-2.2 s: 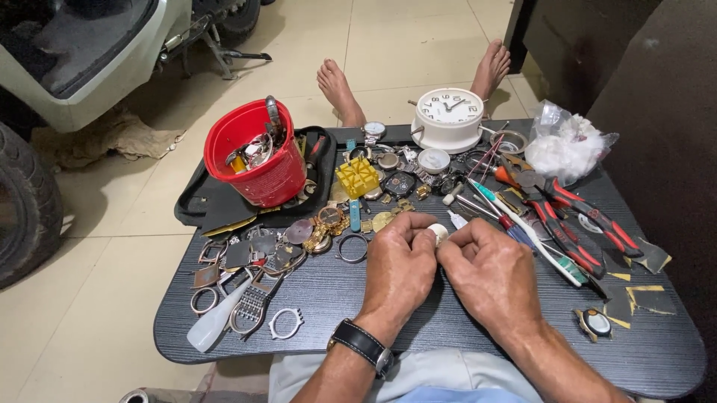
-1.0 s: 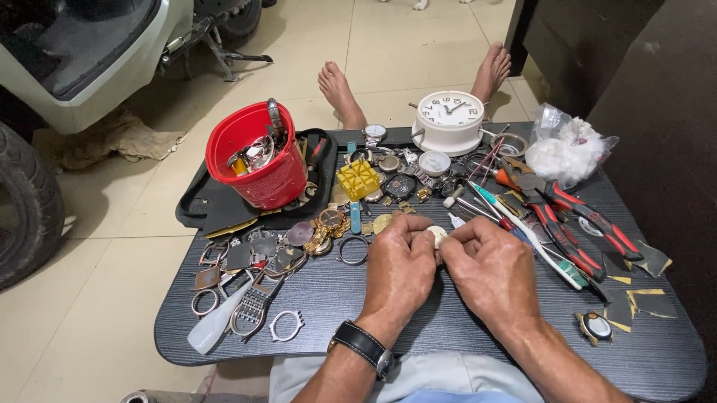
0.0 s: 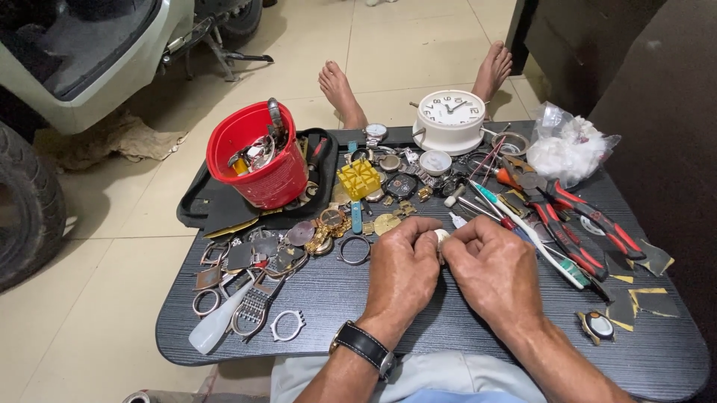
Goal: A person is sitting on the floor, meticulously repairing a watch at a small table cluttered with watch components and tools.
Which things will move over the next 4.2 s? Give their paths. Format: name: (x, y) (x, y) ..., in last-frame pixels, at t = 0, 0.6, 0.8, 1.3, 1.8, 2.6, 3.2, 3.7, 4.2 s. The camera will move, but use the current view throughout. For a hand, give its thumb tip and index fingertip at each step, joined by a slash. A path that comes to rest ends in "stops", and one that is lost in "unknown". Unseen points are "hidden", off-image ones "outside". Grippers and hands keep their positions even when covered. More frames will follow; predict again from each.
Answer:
left hand: (429, 239)/(442, 229) (429, 239)/(436, 216) (431, 237)/(436, 230) (428, 238)/(437, 228) (429, 238)/(438, 229) (427, 241)/(437, 221) (425, 241)/(433, 215) stops

